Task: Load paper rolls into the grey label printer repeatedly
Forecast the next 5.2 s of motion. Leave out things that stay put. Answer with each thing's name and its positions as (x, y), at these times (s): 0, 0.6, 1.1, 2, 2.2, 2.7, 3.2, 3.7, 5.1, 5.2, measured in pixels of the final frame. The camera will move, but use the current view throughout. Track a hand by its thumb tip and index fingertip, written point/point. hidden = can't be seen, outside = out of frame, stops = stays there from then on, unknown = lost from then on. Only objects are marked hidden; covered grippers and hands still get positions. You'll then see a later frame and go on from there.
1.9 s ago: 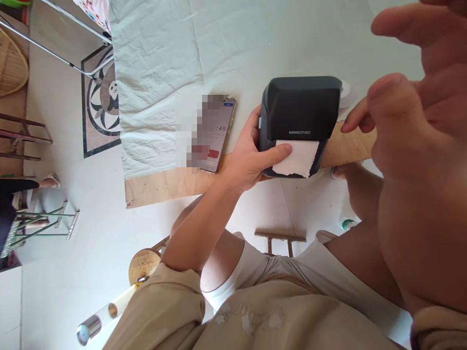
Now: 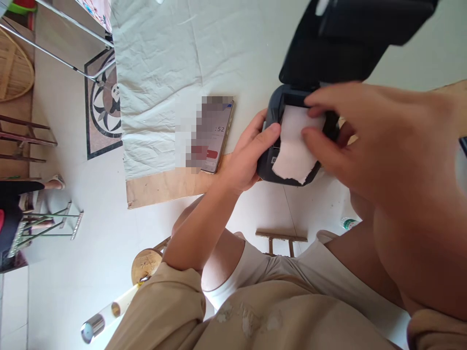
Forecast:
grey label printer: (298, 134) (292, 134) (291, 129) (287, 128) (287, 128) (292, 130) (293, 132) (296, 126) stops
white paper roll with wide black core: (301, 128) (362, 93) (400, 71) (401, 66) stops
white paper roll with narrow core: (341, 96) (341, 96) (341, 96) (351, 88) (347, 94) (318, 105) (298, 134) (299, 134) (297, 127) (298, 124)
left hand: (277, 114)/(287, 116) (275, 113)/(286, 116) (254, 111)/(277, 120) (255, 112)/(278, 116) (256, 109)/(277, 113) (279, 111)/(283, 111) (287, 118)/(282, 115) (298, 142)/(279, 109) (266, 104)/(286, 118) (283, 117)/(284, 109)

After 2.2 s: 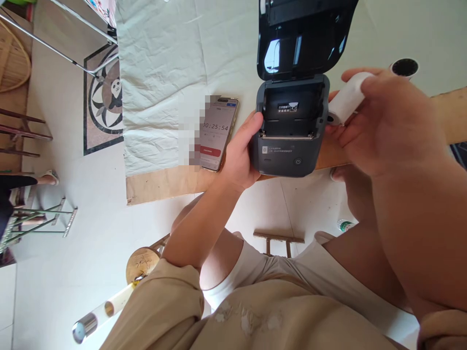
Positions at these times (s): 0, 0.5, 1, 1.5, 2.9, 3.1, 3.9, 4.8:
grey label printer: (290, 128) (295, 131) (297, 132) (300, 127) (299, 128) (300, 130) (291, 130) (293, 130)
white paper roll with narrow core: (349, 98) (323, 107) (302, 133) (302, 134) (301, 127) (302, 124) (420, 52) (342, 99)
left hand: (261, 109)/(281, 114) (284, 111)/(286, 112) (292, 118)/(286, 116) (302, 142)/(283, 110) (272, 104)/(290, 119) (287, 118)/(289, 110) (269, 109)/(279, 122) (264, 114)/(281, 121)
right hand: (341, 96)/(341, 75) (320, 137)/(321, 92) (316, 155)/(314, 156) unknown

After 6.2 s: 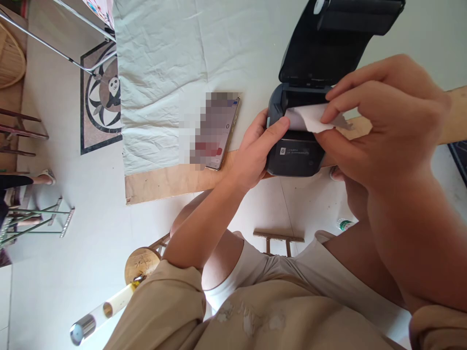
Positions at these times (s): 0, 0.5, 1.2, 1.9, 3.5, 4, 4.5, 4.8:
grey label printer: (299, 129) (305, 129) (307, 129) (303, 128) (304, 128) (307, 135) (304, 131) (304, 131)
white paper roll with wide black core: (306, 118) (312, 128) (306, 167) (299, 164) (313, 116) (315, 127) (466, 42) (429, 58)
left hand: (290, 112)/(289, 117) (306, 135)/(290, 111) (309, 127)/(296, 115) (307, 120)/(293, 112) (296, 112)/(293, 108) (297, 122)/(300, 115) (294, 113)/(293, 112) (293, 117)/(293, 112)
right hand: (326, 121)/(324, 125) (379, 90)/(397, 11) (306, 141)/(312, 103) (303, 141)/(303, 103) unknown

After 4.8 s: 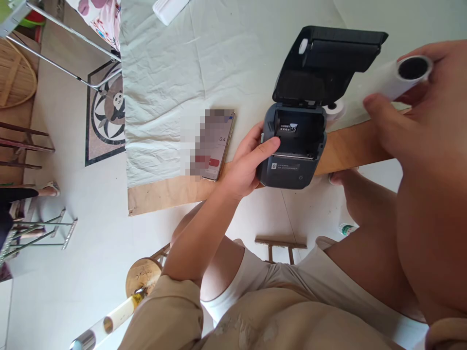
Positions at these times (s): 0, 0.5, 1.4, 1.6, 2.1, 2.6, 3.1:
grey label printer: (293, 145) (282, 141) (289, 143) (290, 143) (290, 144) (297, 143) (296, 141)
white paper roll with wide black core: (398, 80) (379, 91) stops
white paper roll with narrow core: (333, 111) (320, 121) (302, 125) (296, 129) (294, 141) (298, 168) (293, 164)
left hand: (281, 134)/(282, 127) (261, 127)/(271, 129) (279, 129)/(278, 123) (275, 130)/(278, 124) (292, 151)/(278, 126) (294, 157)/(277, 115) (290, 142)/(283, 116)
right hand: (357, 109)/(383, 68) (309, 136)/(303, 106) (312, 131)/(302, 115) (309, 131)/(299, 138) (316, 142)/(313, 142) (293, 149)/(300, 103) (290, 144)/(300, 106)

